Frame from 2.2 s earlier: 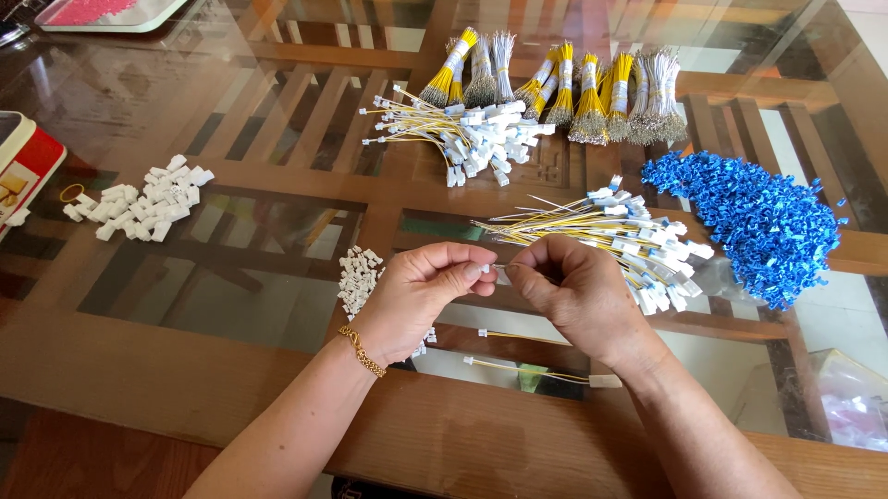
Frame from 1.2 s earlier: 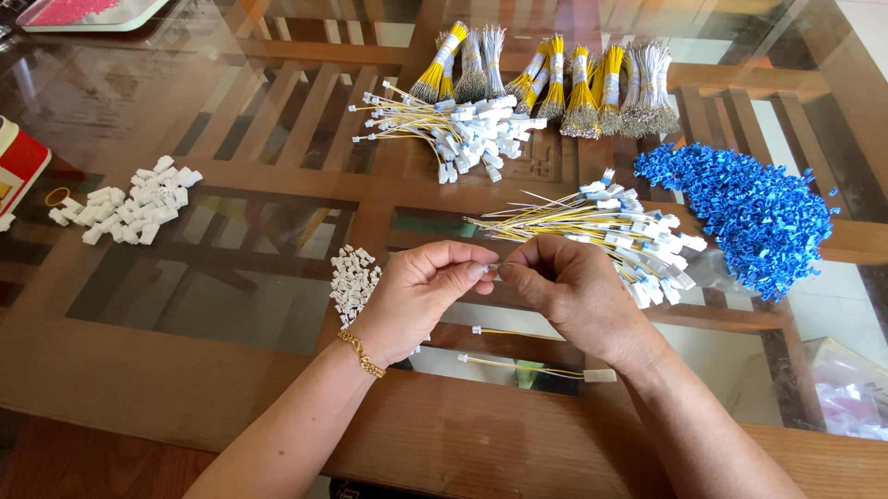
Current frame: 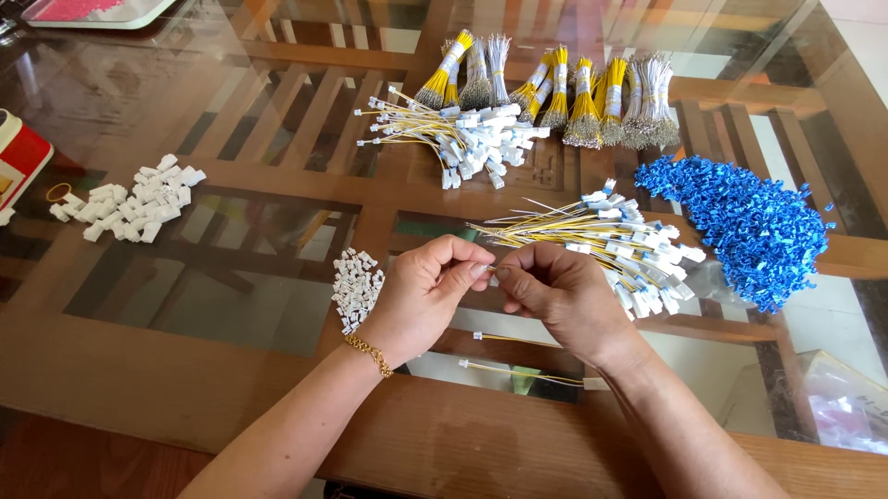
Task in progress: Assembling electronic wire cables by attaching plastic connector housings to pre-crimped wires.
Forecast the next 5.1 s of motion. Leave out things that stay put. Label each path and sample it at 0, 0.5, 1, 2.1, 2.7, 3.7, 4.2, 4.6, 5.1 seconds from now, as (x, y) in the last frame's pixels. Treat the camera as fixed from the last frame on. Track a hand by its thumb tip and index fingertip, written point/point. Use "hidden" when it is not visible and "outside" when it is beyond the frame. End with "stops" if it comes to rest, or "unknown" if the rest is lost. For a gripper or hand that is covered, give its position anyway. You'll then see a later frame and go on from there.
yellow and white wire cable: (505, 269) (510, 268) (520, 339) stops
yellow and white wire cable: hidden hidden hidden (547, 235) (506, 267) (506, 274) (501, 275) (511, 283) (507, 282)
small white connector housing: (488, 269) (489, 269) (470, 333) stops
left hand: (479, 263)/(492, 259) (481, 265)/(492, 261) (473, 315)/(482, 307) (493, 263)/(503, 262) (477, 281)/(479, 275) (475, 268)/(474, 271) (471, 269)/(471, 279) (390, 271)/(392, 269) (405, 270)/(409, 273)
right hand: (497, 276)/(499, 278) (497, 278)/(498, 280) (602, 204)/(598, 203) (604, 237)/(601, 222) (490, 278)/(490, 274) (494, 283)/(495, 279) (495, 281)/(494, 277) (505, 287)/(501, 290) (500, 288)/(497, 292)

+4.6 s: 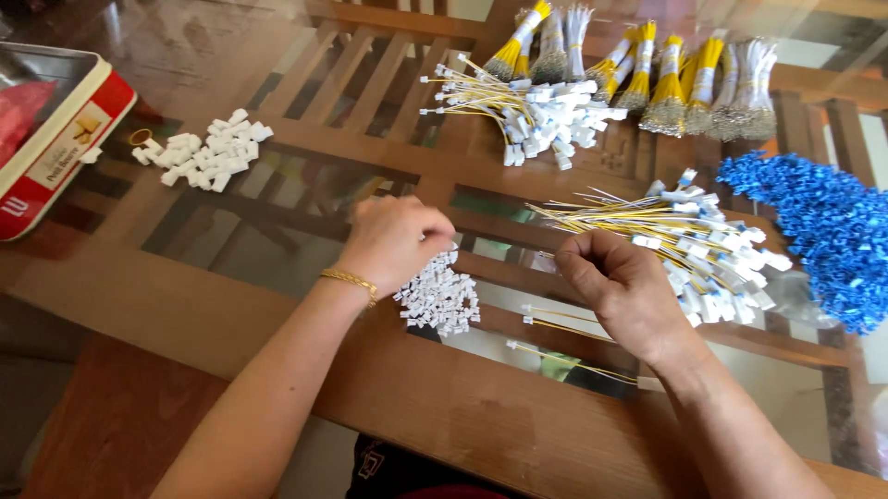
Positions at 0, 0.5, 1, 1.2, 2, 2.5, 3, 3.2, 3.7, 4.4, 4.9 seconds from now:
yellow and white wire cable: (572, 263) (570, 262) (574, 256) (574, 256) (574, 256) (577, 255) (577, 252) (576, 250) (591, 247) (571, 249) (592, 292)
small white connector housing: hidden (467, 240) (544, 251) (544, 251) (544, 250) (551, 253) (551, 248) (550, 247) (565, 240) (552, 251) (541, 269)
left hand: (446, 239)/(447, 237) (461, 240)/(464, 244) (538, 254)/(544, 238) (536, 253)/(542, 237) (536, 250)/(542, 235) (540, 254)/(546, 241) (538, 254)/(546, 242) (540, 251)/(546, 237) (551, 243)/(562, 229) (547, 251)/(558, 239) (537, 270)/(554, 265)
right hand: (565, 267)/(560, 270) (561, 267)/(556, 271) (567, 261)/(565, 268) (564, 264)/(562, 266) (563, 267)/(565, 265) (563, 268)/(563, 270) (564, 259)/(560, 267) (562, 259)/(560, 259) (575, 255)/(577, 260) (562, 258)/(563, 260) (656, 251)/(647, 242)

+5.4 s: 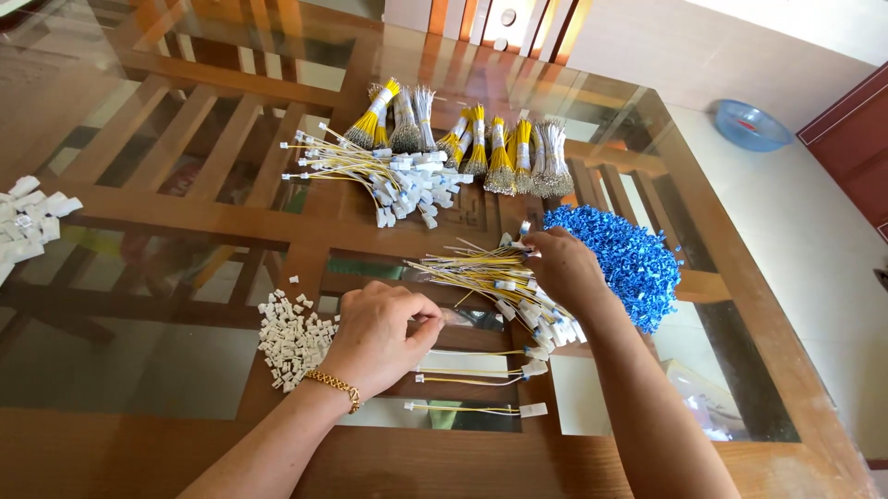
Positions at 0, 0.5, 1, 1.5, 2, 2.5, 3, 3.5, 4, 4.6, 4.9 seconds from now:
yellow and white wire cable: hidden (475, 259) (489, 282) (453, 285) (450, 281) (450, 282) (451, 284) (445, 286) (457, 287) stops
small white connector housing: (434, 334) (435, 345) (435, 355) stops
left hand: (437, 324)/(436, 324) (446, 293)/(430, 241) (437, 297)/(436, 297) (427, 289)/(428, 288) (421, 291)/(429, 283) (431, 288)/(440, 285) (432, 284)/(438, 280) (424, 282)/(426, 287) (298, 279)/(305, 281) (428, 301)/(431, 281) (433, 293)/(435, 282)
right hand: (527, 260)/(522, 246) (496, 264)/(492, 252) (527, 288)/(523, 272) (445, 294)/(440, 288) (458, 293)/(456, 288) (449, 295)/(448, 293) (448, 291)/(445, 294) (447, 296)/(447, 294) (450, 290)/(447, 296) (448, 297)/(448, 300) (446, 299)/(448, 299)

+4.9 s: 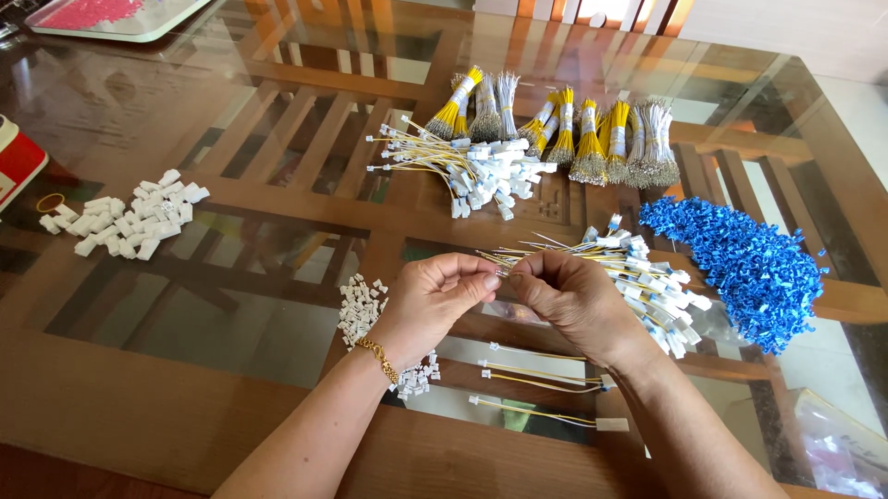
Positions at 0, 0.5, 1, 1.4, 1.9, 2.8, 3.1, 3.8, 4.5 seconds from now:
yellow and white wire cable: (518, 276) (516, 276) (514, 278) (515, 281) (518, 282) (517, 288) (520, 286) (543, 354) (543, 354)
small white connector housing: (497, 276) (495, 275) (492, 278) (493, 281) (501, 282) (502, 287) (502, 285) (495, 347) (495, 347)
left hand: (494, 280)/(497, 269) (491, 281)/(494, 269) (491, 282)/(495, 265) (493, 286)/(497, 268) (498, 287)/(501, 267) (501, 292)/(502, 277) (498, 288)/(503, 276) (496, 329)/(506, 323) (531, 284)/(527, 240)
right hand: (507, 287)/(510, 287) (510, 287)/(510, 286) (515, 288)/(514, 291) (513, 291)/(512, 295) (514, 289)/(517, 290) (510, 294)/(511, 299) (515, 293)/(515, 298) (616, 230)/(605, 221) (568, 277)/(562, 278)

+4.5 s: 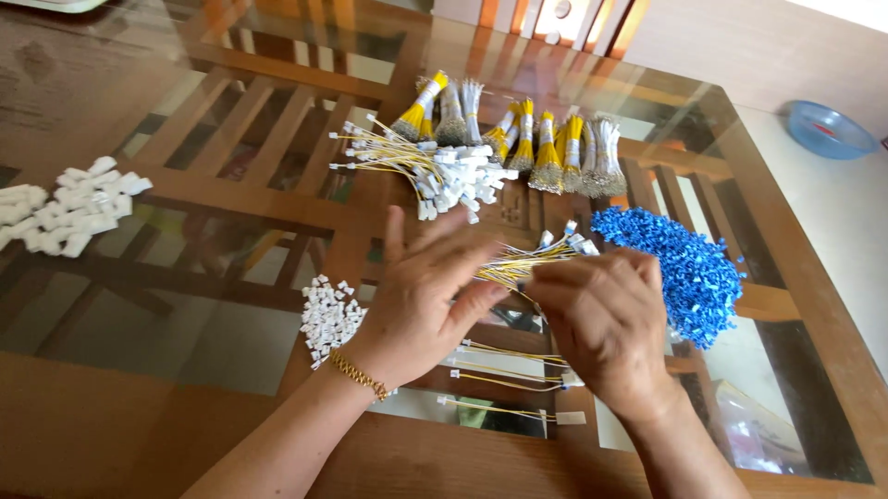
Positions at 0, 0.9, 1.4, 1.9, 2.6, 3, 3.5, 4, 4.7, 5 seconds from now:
yellow and white wire cable: (519, 284) (483, 278) stops
small white connector housing: hidden hidden hidden hidden hidden hidden hidden hidden (368, 270) (441, 257)
left hand: (502, 291)/(499, 248) (459, 283)/(463, 272) (458, 276)/(461, 265) (459, 277)/(460, 272) (458, 277)/(462, 273) (456, 276)/(463, 275) (458, 281)/(460, 281) (335, 258)/(340, 269) (362, 278)/(365, 273) (435, 268)/(436, 248)
right hand: (537, 284)/(532, 285) (472, 288)/(472, 282) (479, 286)/(479, 287) (465, 288)/(468, 287) (470, 289)/(470, 291) (472, 288)/(471, 294) (472, 292)/(469, 293) (476, 291)/(475, 294) stops

